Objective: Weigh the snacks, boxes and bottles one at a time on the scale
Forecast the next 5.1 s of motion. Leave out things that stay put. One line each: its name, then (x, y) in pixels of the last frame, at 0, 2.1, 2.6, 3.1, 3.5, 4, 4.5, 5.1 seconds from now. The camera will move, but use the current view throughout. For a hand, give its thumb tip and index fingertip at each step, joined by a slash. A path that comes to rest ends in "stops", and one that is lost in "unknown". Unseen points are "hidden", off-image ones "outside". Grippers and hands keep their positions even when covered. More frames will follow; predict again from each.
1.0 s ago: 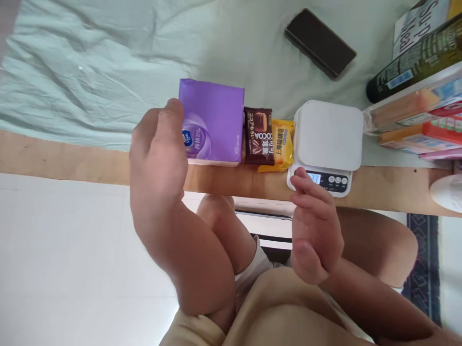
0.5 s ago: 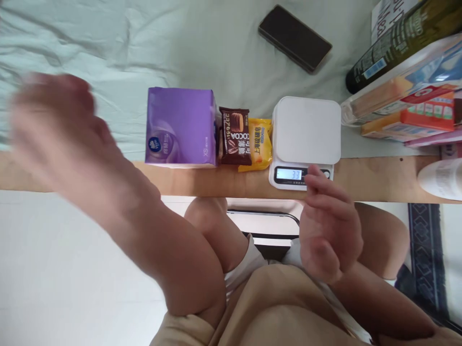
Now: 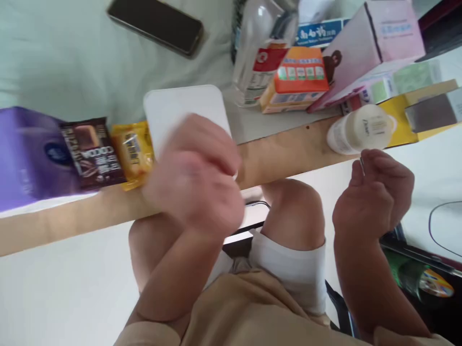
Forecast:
Dove cream jar: (361, 130) hidden (185, 97) (185, 97) (185, 97) (187, 97) (184, 98) (54, 100)

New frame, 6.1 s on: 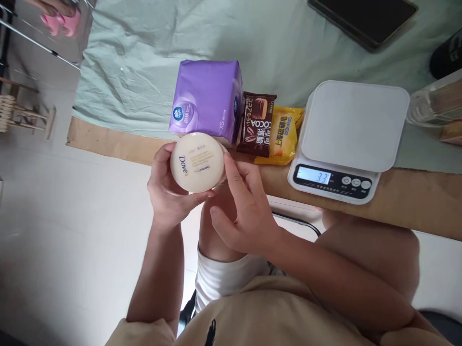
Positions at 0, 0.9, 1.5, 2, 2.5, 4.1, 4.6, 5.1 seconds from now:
Dove cream jar: (200, 163) (203, 147) stops
orange soap multipack: (452, 133) (452, 133) (452, 133) outside outside hidden (453, 53) (437, 74)

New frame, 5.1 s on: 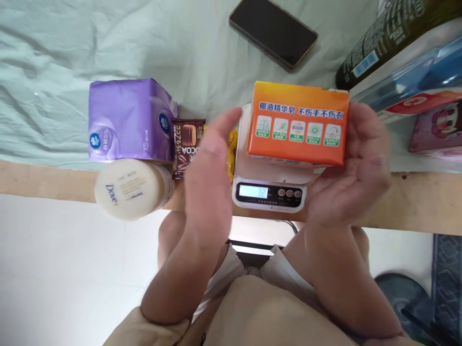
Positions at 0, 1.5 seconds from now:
right hand: (365, 161)/(361, 112) (341, 170)/(348, 137)

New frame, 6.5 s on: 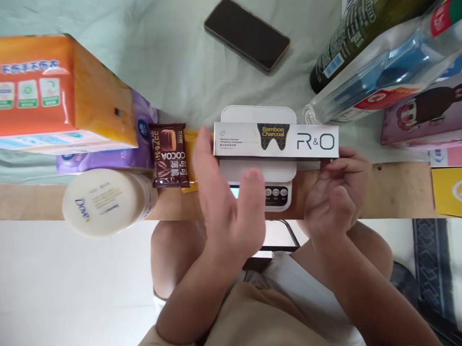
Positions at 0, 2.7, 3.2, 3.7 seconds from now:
R&O bamboo charcoal toothpaste box: (276, 140) hidden (182, 76) (167, 79)

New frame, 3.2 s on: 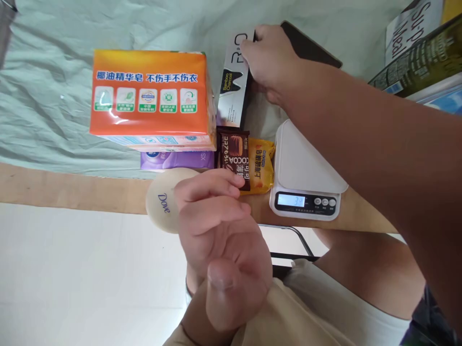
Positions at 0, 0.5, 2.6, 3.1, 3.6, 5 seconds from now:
yellow WATER box: outside outside hidden (401, 123) (369, 124) (369, 124)
right hand: (275, 28)/(238, 46) (302, 51)/(269, 56) unknown

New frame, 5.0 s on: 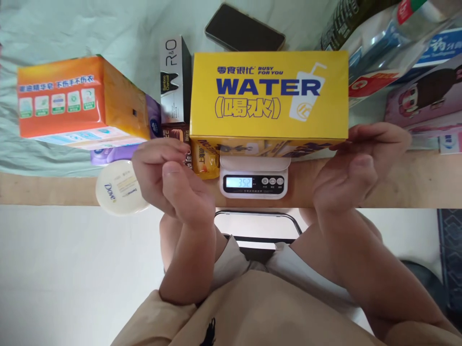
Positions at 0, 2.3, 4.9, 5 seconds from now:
yellow WATER box: (269, 103) outside hidden hidden
left hand: (165, 160)/(189, 168) outside/(27, 159) outside outside
right hand: (366, 158)/(355, 135) (65, 39)/outside outside outside

